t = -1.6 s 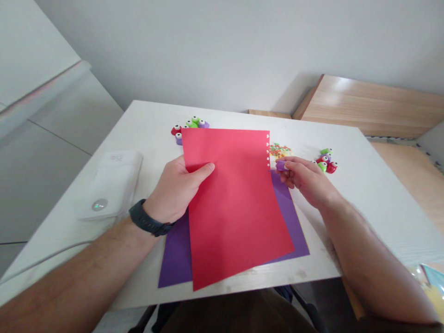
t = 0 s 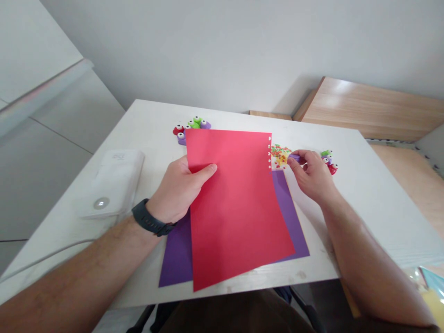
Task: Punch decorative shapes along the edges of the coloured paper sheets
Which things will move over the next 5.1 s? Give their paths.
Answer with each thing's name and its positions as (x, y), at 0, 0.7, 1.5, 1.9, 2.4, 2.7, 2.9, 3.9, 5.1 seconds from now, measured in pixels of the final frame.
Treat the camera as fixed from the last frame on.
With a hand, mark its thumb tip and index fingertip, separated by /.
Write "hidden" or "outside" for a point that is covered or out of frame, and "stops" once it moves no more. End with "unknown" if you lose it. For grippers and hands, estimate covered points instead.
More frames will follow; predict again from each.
red paper sheet: (236, 205) (235, 206) (235, 206) (234, 207) (236, 208) (238, 212) (238, 213) (235, 218) (233, 205)
purple frog-shaped craft punch: (293, 160) (308, 167) (314, 164) (320, 162) (326, 158) (323, 161) stops
purple frog-shaped craft punch: (206, 125) (206, 125) (206, 125) (206, 125) (206, 125) (206, 125) (206, 125) (208, 122) (281, 168)
left hand: (222, 164)/(220, 156) (221, 165)/(220, 155) (222, 165)/(221, 156) (221, 165)/(220, 157) (222, 166)/(220, 156) (223, 166)/(224, 159) (223, 168)/(225, 163) (220, 172)/(221, 170) (216, 158)/(217, 150)
right hand: (289, 159)/(290, 157) (297, 166)/(297, 167) (302, 161)/(316, 149) (313, 155)/(322, 151) (317, 154)/(329, 151) (316, 155)/(331, 150) (316, 153)/(334, 144) (205, 128)/(207, 124) (282, 166)/(279, 162)

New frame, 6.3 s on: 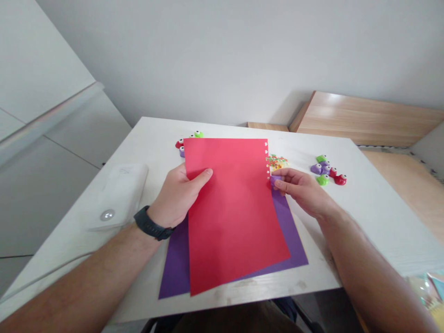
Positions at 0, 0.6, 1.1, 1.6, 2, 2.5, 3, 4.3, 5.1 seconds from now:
right hand: (274, 183)/(271, 176) (274, 186)/(272, 177) (274, 187)/(273, 177) (272, 187)/(272, 179) (273, 185)/(271, 179) (271, 189)/(271, 181) stops

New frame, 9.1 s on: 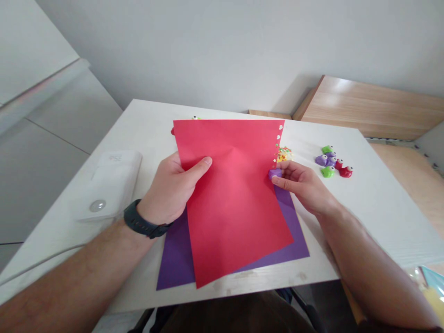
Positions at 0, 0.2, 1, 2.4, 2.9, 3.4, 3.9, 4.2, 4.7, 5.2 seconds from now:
purple frog-shaped craft punch: (275, 174) (275, 174) (275, 174) (275, 174) (276, 174) (274, 173) (280, 169) (290, 160) (292, 162) (295, 163)
right hand: (272, 179)/(272, 170) (272, 180)/(272, 170) (272, 180)/(273, 171) (270, 179)/(273, 173) (270, 180)/(273, 173) (269, 178)/(271, 172) (277, 172)/(277, 164) (292, 157)/(288, 158) (286, 161)/(288, 160) (288, 166)/(291, 159)

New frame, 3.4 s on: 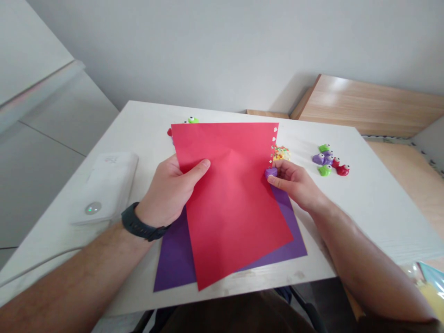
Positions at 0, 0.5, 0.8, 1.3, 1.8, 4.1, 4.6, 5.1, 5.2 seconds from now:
red paper sheet: (232, 198) (231, 196) (231, 197) (231, 198) (231, 198) hidden hidden (229, 216) (231, 222)
purple frog-shaped craft punch: (271, 173) (277, 169) (287, 159) (289, 161) (292, 162) hidden hidden (303, 163) (302, 163)
right hand: (266, 178)/(268, 171) (274, 172)/(274, 164) (290, 157)/(285, 157) (283, 160)/(285, 160) (286, 166)/(288, 159) unknown

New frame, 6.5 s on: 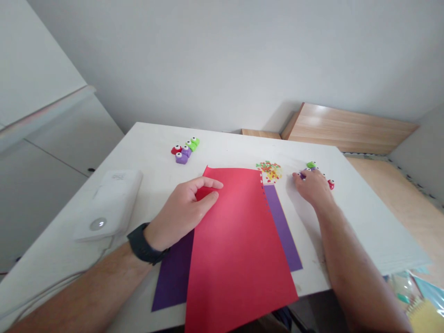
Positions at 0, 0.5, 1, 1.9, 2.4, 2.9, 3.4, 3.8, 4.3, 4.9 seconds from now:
red paper sheet: (237, 242) (236, 241) (238, 240) (238, 244) (234, 237) (231, 225) (229, 225) (230, 217) (229, 208) (228, 202)
purple frog-shaped craft punch: (181, 158) (181, 158) (181, 158) (190, 144) (268, 177) (272, 181) (270, 183) (267, 191) (271, 183) (272, 181)
left hand: (221, 192)/(221, 188) (217, 193)/(219, 182) (212, 194)/(219, 183) (211, 194)/(219, 183) (211, 188)/(217, 179) (216, 180)/(190, 149) (217, 181)/(215, 173) (215, 175)/(213, 167) (217, 178)/(217, 174) (216, 177)/(216, 169)
right hand: (295, 174)/(299, 177) (297, 170)/(300, 167) (247, 168)/(248, 160) (192, 149)/(194, 143) (269, 180)/(271, 171) (269, 182)/(268, 175) (266, 186)/(266, 178) (265, 195)/(263, 186) (269, 188)/(268, 178) (268, 186)/(267, 177)

